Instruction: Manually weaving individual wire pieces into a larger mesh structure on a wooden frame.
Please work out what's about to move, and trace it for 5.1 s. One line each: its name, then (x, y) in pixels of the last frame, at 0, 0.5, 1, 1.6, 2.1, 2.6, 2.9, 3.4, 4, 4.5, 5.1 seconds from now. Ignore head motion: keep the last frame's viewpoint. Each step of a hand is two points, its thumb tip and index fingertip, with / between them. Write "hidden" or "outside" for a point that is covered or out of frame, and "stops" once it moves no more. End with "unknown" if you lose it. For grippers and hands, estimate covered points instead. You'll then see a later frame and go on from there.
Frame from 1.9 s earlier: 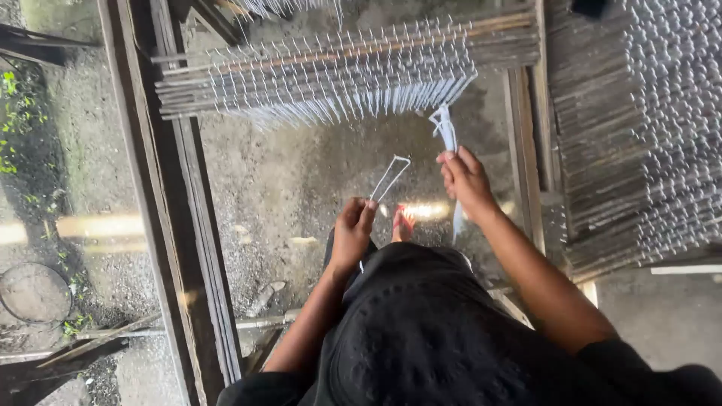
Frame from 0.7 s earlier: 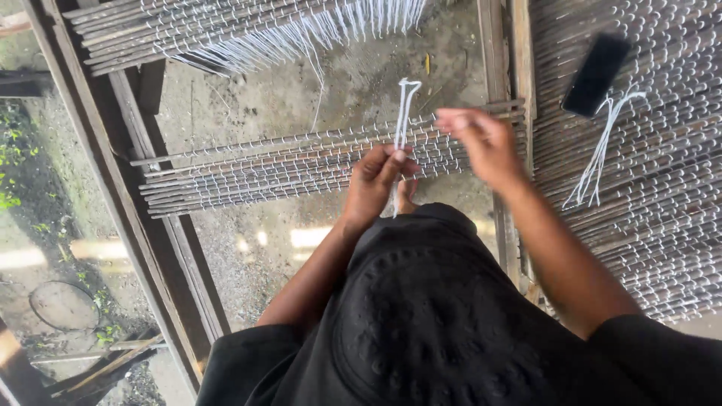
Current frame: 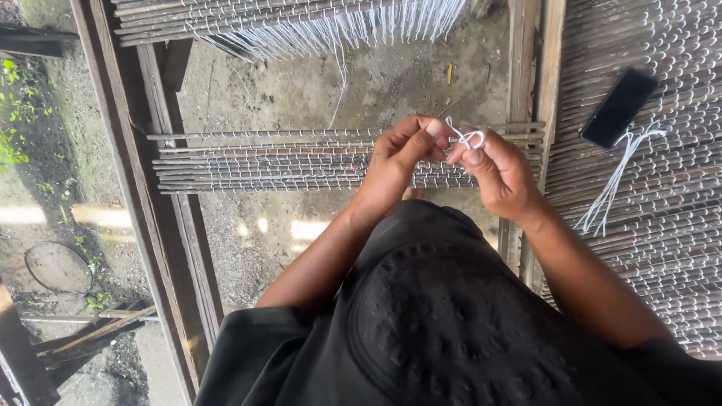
single white string: (463, 138) (473, 140) (453, 146) (464, 137) (463, 144) (461, 144) (466, 148) (476, 159) (552, 131) (604, 127) (566, 111)
thin rod with white string loops: (345, 132) (345, 132) (345, 132) (345, 132) (345, 132) (345, 132) (345, 132) (345, 132) (345, 132) (347, 132) (355, 112)
left hand: (434, 121)/(446, 136) (448, 127)/(449, 135) (435, 127)/(445, 140) (428, 127)/(444, 146) (460, 131)/(460, 137) (462, 141)/(460, 145) (472, 153)/(469, 158) (474, 144)/(468, 141) (480, 108)/(460, 122) (409, 133)/(404, 133) (403, 114)/(399, 113)
right hand: (472, 149)/(451, 158) (491, 145)/(469, 154) (460, 147)/(450, 154) (474, 138)/(461, 145) (461, 155)/(452, 162) (461, 153)/(460, 156) (465, 150)/(455, 132) (481, 155)/(472, 171) (554, 140)/(552, 126) (598, 123)/(603, 122) (554, 85)/(557, 98)

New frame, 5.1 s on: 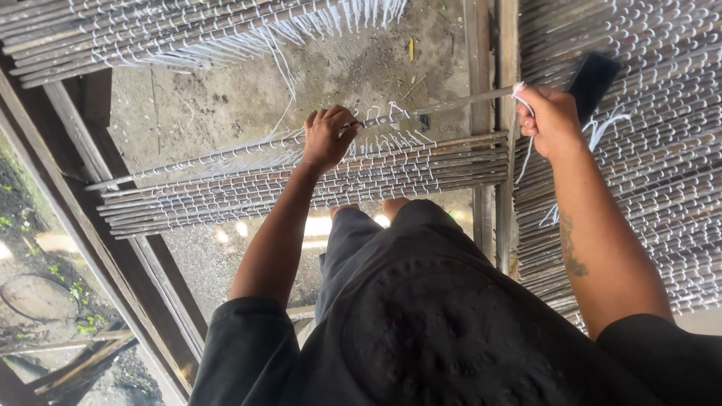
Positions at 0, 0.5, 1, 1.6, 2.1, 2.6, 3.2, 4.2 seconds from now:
single white string: (528, 113) (446, 100) (437, 110) (433, 112) (436, 82) (442, 81) (441, 85) (426, 87)
thin rod with white string loops: (307, 132) (298, 118) (284, 119) (285, 122) (285, 122) (289, 126) stops
left hand: (359, 128)/(355, 126) (350, 103)/(346, 102) (353, 95)/(349, 96) (442, 113)/(432, 119) (395, 104)/(394, 108) (381, 109)/(378, 112) (374, 112)/(373, 114) (400, 141)/(385, 116)
right hand: (514, 86)/(518, 99) (421, 95)/(419, 90) (434, 118)/(436, 111) (433, 121)/(434, 113) (467, 95)/(458, 85) (482, 85)/(471, 79) (480, 88)/(470, 81) (429, 127)/(416, 108)

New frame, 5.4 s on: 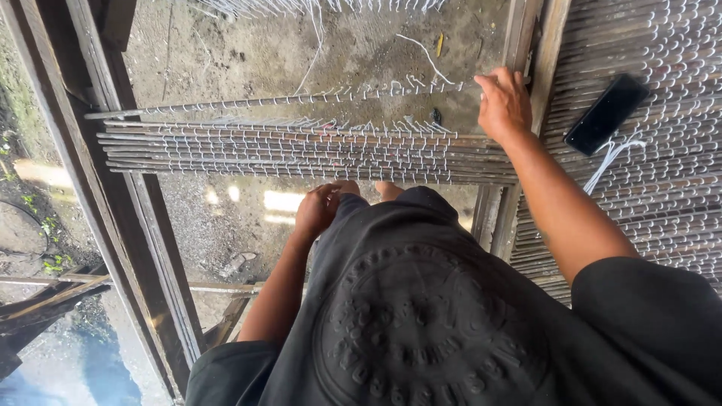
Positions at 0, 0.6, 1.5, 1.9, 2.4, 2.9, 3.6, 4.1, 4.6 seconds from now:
thin rod with white string loops: (309, 98) (310, 120) stops
left hand: (338, 194)/(341, 188) (311, 209)/(311, 204) (305, 208)/(307, 202) (214, 157)/(214, 144) (115, 121)/(120, 102) (130, 109)/(128, 104) (120, 115)/(121, 100) (140, 130)/(141, 113) (141, 142)/(137, 117)
right hand: (486, 100)/(476, 79) (473, 138)/(459, 122) (466, 141)/(447, 121) (468, 146)/(463, 121) (356, 90)/(358, 71) (311, 87)/(311, 67) (219, 82)/(194, 68) (250, 140)/(240, 126) (203, 164)/(194, 155)

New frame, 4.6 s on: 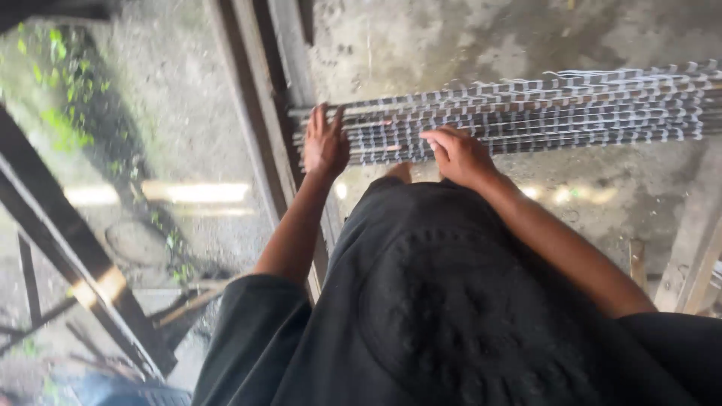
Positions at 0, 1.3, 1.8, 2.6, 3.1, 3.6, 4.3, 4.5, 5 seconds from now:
left hand: (343, 135)/(341, 109) (356, 133)/(363, 108) (354, 134)/(358, 109) (349, 140)/(351, 118) (351, 142)/(350, 116) (349, 136)/(351, 110) (352, 143)/(351, 116) stops
right hand: (435, 145)/(423, 137) (384, 133)/(373, 108) (384, 130)/(369, 104) (398, 132)/(386, 108) (390, 131)/(376, 109) (424, 118)/(423, 98) (433, 120)/(424, 99) (429, 125)/(417, 103) (446, 123)/(440, 100)

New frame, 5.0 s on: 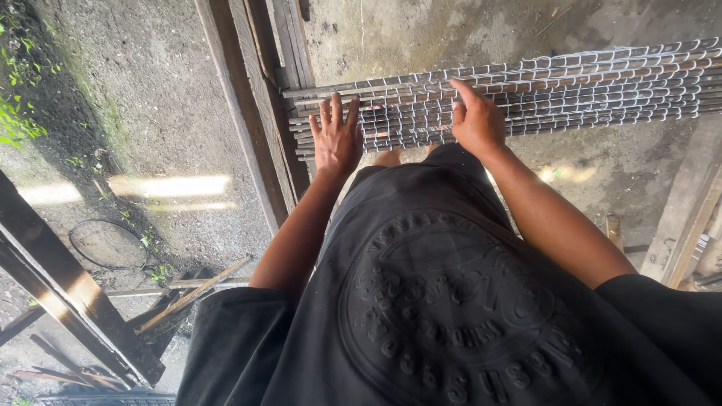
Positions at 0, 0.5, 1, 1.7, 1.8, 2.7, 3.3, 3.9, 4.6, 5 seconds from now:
right hand: (456, 106)/(450, 82) (488, 98)/(489, 75) (486, 101)/(482, 77) (515, 98)/(515, 74) (525, 93)/(526, 70) (516, 104)/(504, 81) (565, 94)/(567, 71) (589, 91)/(592, 65) (614, 87)/(617, 61) (617, 91)/(621, 63)

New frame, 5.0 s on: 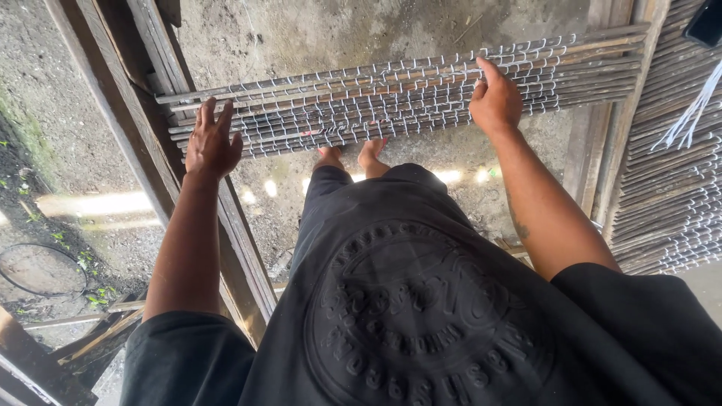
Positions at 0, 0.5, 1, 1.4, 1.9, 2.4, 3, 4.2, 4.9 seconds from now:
left hand: (238, 134)/(231, 100) (236, 136)/(230, 99) (239, 135)/(230, 98) (240, 135)/(230, 99) (240, 137)/(232, 99) (241, 135)/(230, 98) (231, 133)/(221, 98) (227, 126)/(217, 92) (212, 126)/(221, 90)
right hand: (482, 84)/(481, 57) (513, 77)/(517, 51) (520, 78)/(523, 51) (534, 77)/(535, 49) (565, 75)/(572, 43) (572, 74)/(569, 47) (539, 71)/(535, 50) (285, 109)/(276, 93) (258, 107)/(251, 79)

